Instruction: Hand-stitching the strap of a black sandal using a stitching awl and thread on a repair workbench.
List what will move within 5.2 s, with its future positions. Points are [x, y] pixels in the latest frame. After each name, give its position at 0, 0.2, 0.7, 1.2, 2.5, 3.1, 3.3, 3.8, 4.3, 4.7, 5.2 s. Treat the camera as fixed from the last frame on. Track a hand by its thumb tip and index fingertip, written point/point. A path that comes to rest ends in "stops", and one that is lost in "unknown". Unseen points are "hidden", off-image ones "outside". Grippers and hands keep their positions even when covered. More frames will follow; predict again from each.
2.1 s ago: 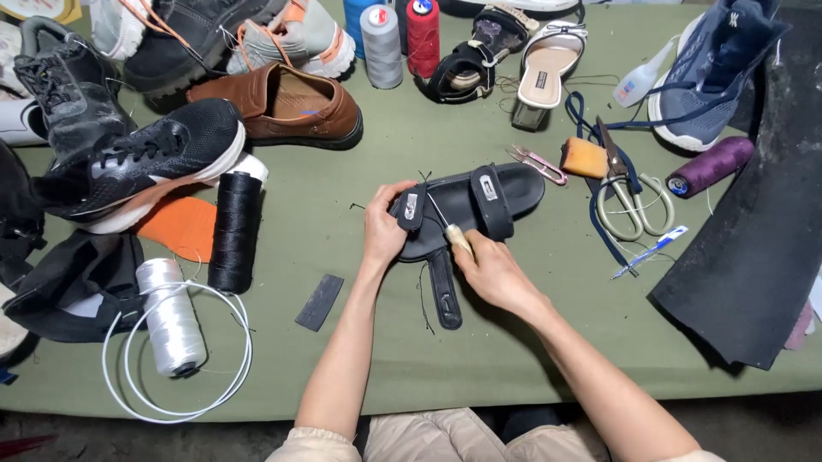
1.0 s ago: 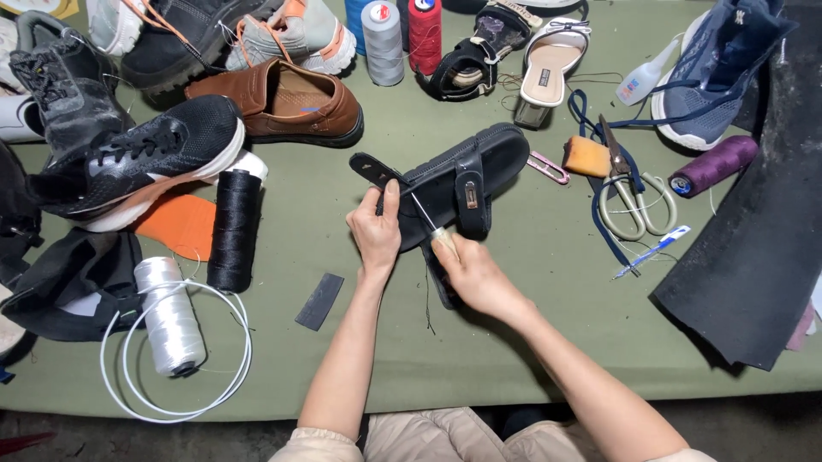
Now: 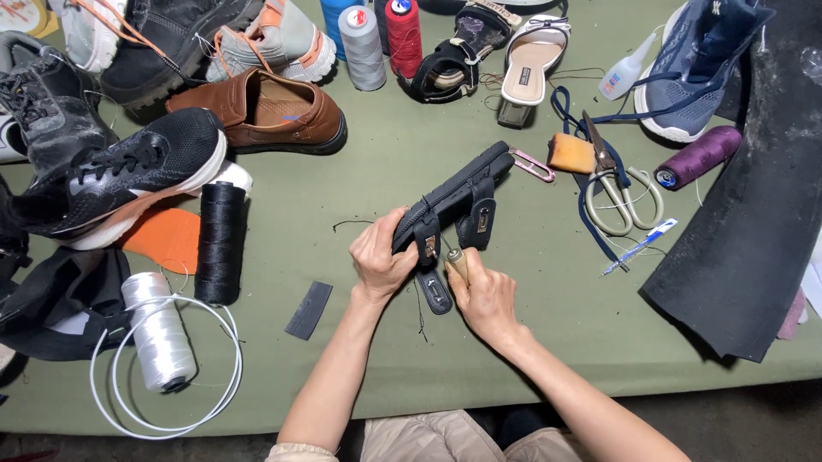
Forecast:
black sandal with buckled straps: [452, 201] [452, 202] [431, 188] [423, 187] [425, 190] [431, 194] [434, 194] stops
stitching awl with pale wooden handle: [455, 257] [455, 257] [418, 228] [407, 221] [408, 226] [414, 232] [414, 233] [418, 234] [421, 235] [427, 226] [432, 212]
left hand: [418, 229]/[405, 213] [416, 227]/[405, 211] [372, 191]/[375, 189] [367, 197]/[370, 191] [375, 185]/[369, 190] [381, 189]/[372, 191] [381, 189]/[372, 191] [385, 190]/[375, 192] [386, 194]/[380, 195] [379, 200]/[383, 194] [388, 199]/[387, 193]
right hand: [449, 267]/[462, 269] [449, 266]/[462, 269] [409, 237]/[408, 246] [412, 229]/[423, 233] [406, 242]/[424, 243] [410, 244]/[425, 249] [415, 232]/[414, 252] [418, 250]/[433, 251] [428, 232]/[429, 252] [425, 239]/[434, 234] [437, 225]/[443, 217]

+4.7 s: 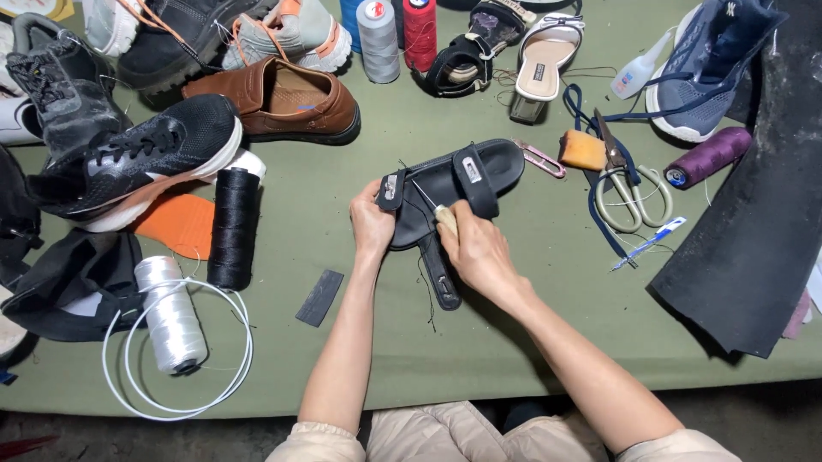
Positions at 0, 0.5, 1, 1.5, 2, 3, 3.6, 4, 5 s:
right hand: [441, 227]/[450, 223] [453, 213]/[459, 206] [436, 212]/[445, 232] [447, 211]/[446, 236] [450, 213]/[451, 236] [447, 221]/[452, 245] [446, 217]/[443, 243] [443, 222]/[463, 225] [446, 204]/[450, 229]

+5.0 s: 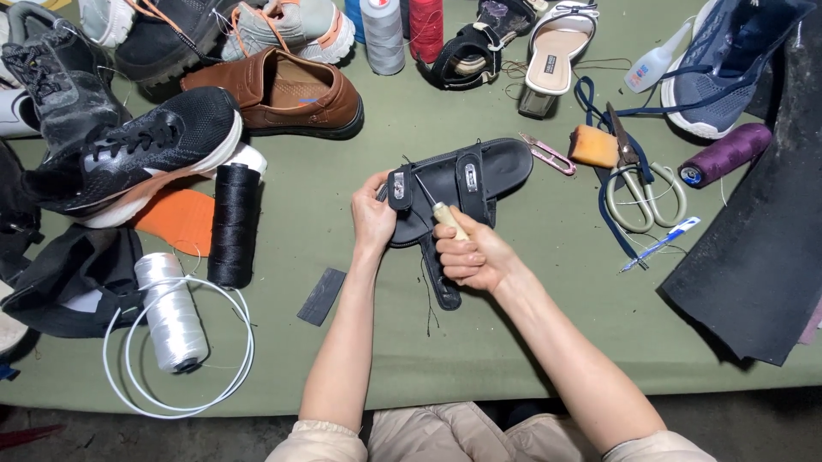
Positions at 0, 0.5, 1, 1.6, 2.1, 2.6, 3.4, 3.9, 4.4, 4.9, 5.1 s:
black sandal with buckled straps: [456, 189] [462, 190] [465, 195] [467, 202] [460, 204] [460, 203] [459, 200] [461, 199] [464, 199] [464, 203] [471, 199]
stitching awl with pale wooden handle: [443, 214] [443, 223] [443, 230] [450, 229] [457, 225] [460, 215] [451, 213] [454, 213] [448, 212] [452, 217] [466, 219]
left hand: [399, 184]/[402, 175] [400, 187]/[403, 177] [402, 191]/[406, 178] [414, 191]/[410, 171] [388, 176]/[394, 187] [418, 199]/[406, 191] [420, 201]/[412, 189] [420, 198]/[412, 190] [422, 198]/[414, 188] [426, 200]/[415, 187] [429, 195]/[413, 170]
right hand: [449, 205]/[452, 231] [436, 235]/[457, 247] [451, 227]/[449, 255] [445, 238]/[446, 254] [454, 240]/[471, 242] [473, 206]/[466, 238] [450, 222]/[461, 210] [454, 215]/[442, 215] [455, 230]/[443, 204] [453, 225]/[444, 207] [472, 225]/[456, 206]

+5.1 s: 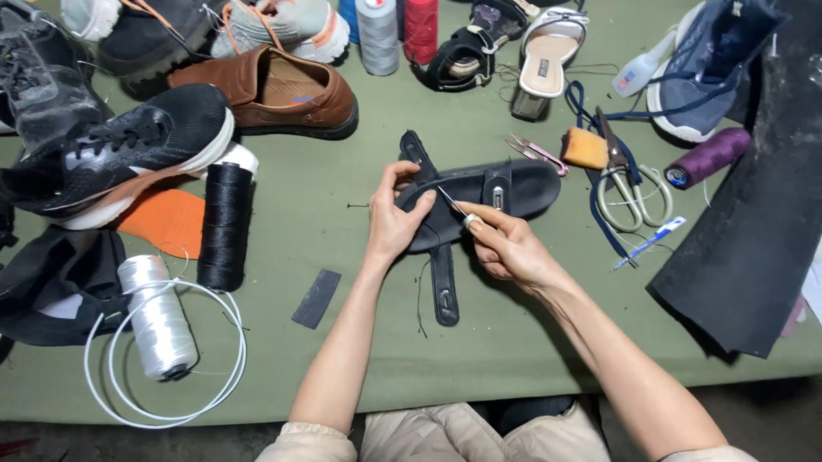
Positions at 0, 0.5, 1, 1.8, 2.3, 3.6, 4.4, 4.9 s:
black sandal with buckled straps: [474, 200] [465, 169] [470, 173] [473, 173] [471, 171] [471, 191] [459, 186] [459, 190]
stitching awl with pale wooden handle: [469, 219] [465, 225] [473, 227] [469, 232] [456, 227] [455, 225] [441, 223] [439, 230]
left hand: [431, 196]/[416, 171] [422, 196]/[405, 154] [431, 203]/[436, 194] [437, 205]/[440, 199] [419, 193]/[423, 180] [420, 185]/[414, 172] [409, 186]/[406, 165] [409, 185]/[403, 167]
right hand: [475, 226]/[459, 207] [472, 226]/[449, 205] [463, 235]/[457, 204] [468, 244]/[460, 207] [453, 236]/[447, 201] [450, 236]/[444, 219] [450, 220]/[457, 236] [430, 237]/[437, 255]

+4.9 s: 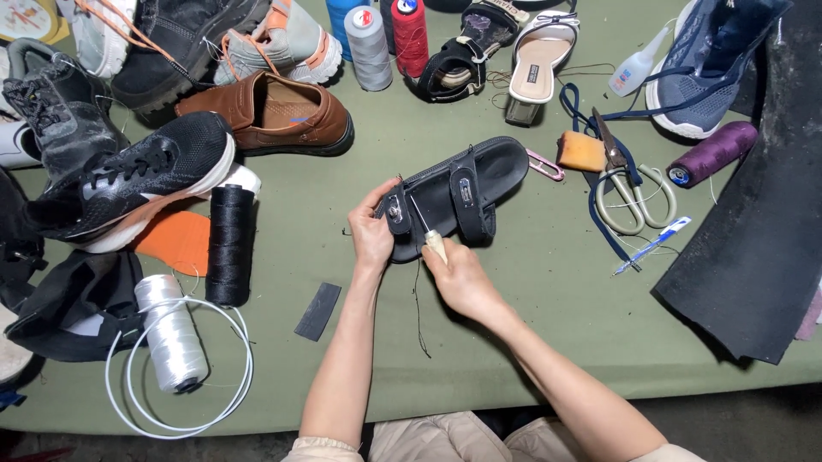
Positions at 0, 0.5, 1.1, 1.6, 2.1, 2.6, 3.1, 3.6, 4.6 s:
black sandal with buckled straps: [452, 198] [455, 201] [456, 202] [452, 201] [450, 204] [448, 202] [449, 200] [443, 181] [451, 180]
stitching awl with pale wooden handle: [433, 239] [439, 240] [440, 233] [442, 228] [445, 224] [440, 225] [437, 229] [461, 229] [479, 222]
left hand: [402, 196]/[395, 178] [408, 199]/[401, 180] [408, 198]/[402, 179] [399, 193]/[398, 179] [398, 192]/[397, 180] [396, 192]/[395, 180] [398, 192]/[394, 175] [414, 211]/[392, 181] [421, 217]/[417, 209]
right hand: [425, 246]/[433, 264] [441, 252]/[453, 260] [444, 229]/[450, 249] [435, 235]/[453, 249] [441, 233]/[455, 229] [441, 231]/[446, 234] [445, 225]/[441, 251] [458, 238]/[459, 226] [476, 224]/[474, 211]

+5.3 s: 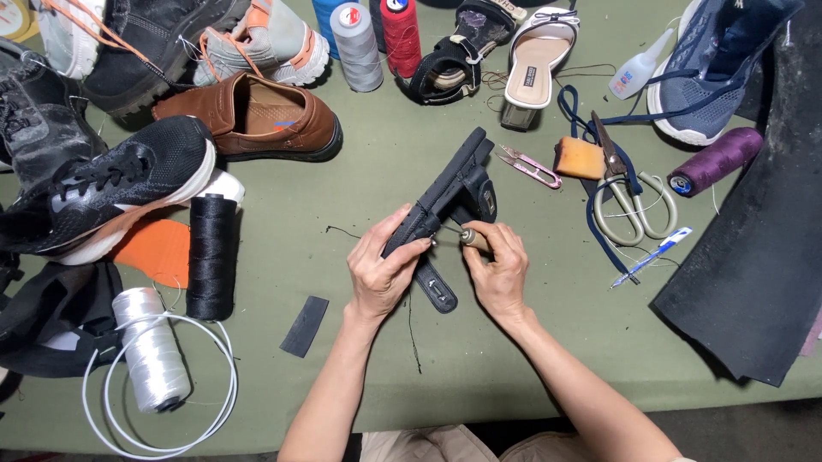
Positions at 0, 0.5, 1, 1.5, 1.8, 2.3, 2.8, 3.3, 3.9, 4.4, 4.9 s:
black sandal with buckled straps: [442, 195] [440, 198] [431, 199] [414, 188] [411, 196] [414, 203] [416, 206] [418, 198] [421, 190] [394, 158] [406, 185]
stitching awl with pale wooden handle: [471, 237] [470, 238] [447, 248] [409, 246] [405, 245] [409, 252] [410, 254] [423, 248] [413, 242] [378, 200] [381, 221]
left hand: [422, 242]/[428, 245] [423, 244]/[430, 246] [392, 222]/[372, 206] [352, 208]/[357, 221] [367, 204]/[372, 212] [379, 218]/[377, 219] [380, 222]/[376, 221] [369, 235]/[384, 208] [375, 165]/[361, 174] [316, 142]/[330, 167] [322, 141]/[339, 166]
right hand: [467, 240]/[464, 229] [466, 243]/[461, 229] [443, 253]/[441, 238] [406, 261]/[406, 237] [406, 262]/[405, 234] [411, 268]/[408, 242] [414, 267]/[409, 246] [420, 259]/[418, 238] [406, 251]/[400, 247] [373, 214]/[394, 214] [390, 217]/[391, 238]

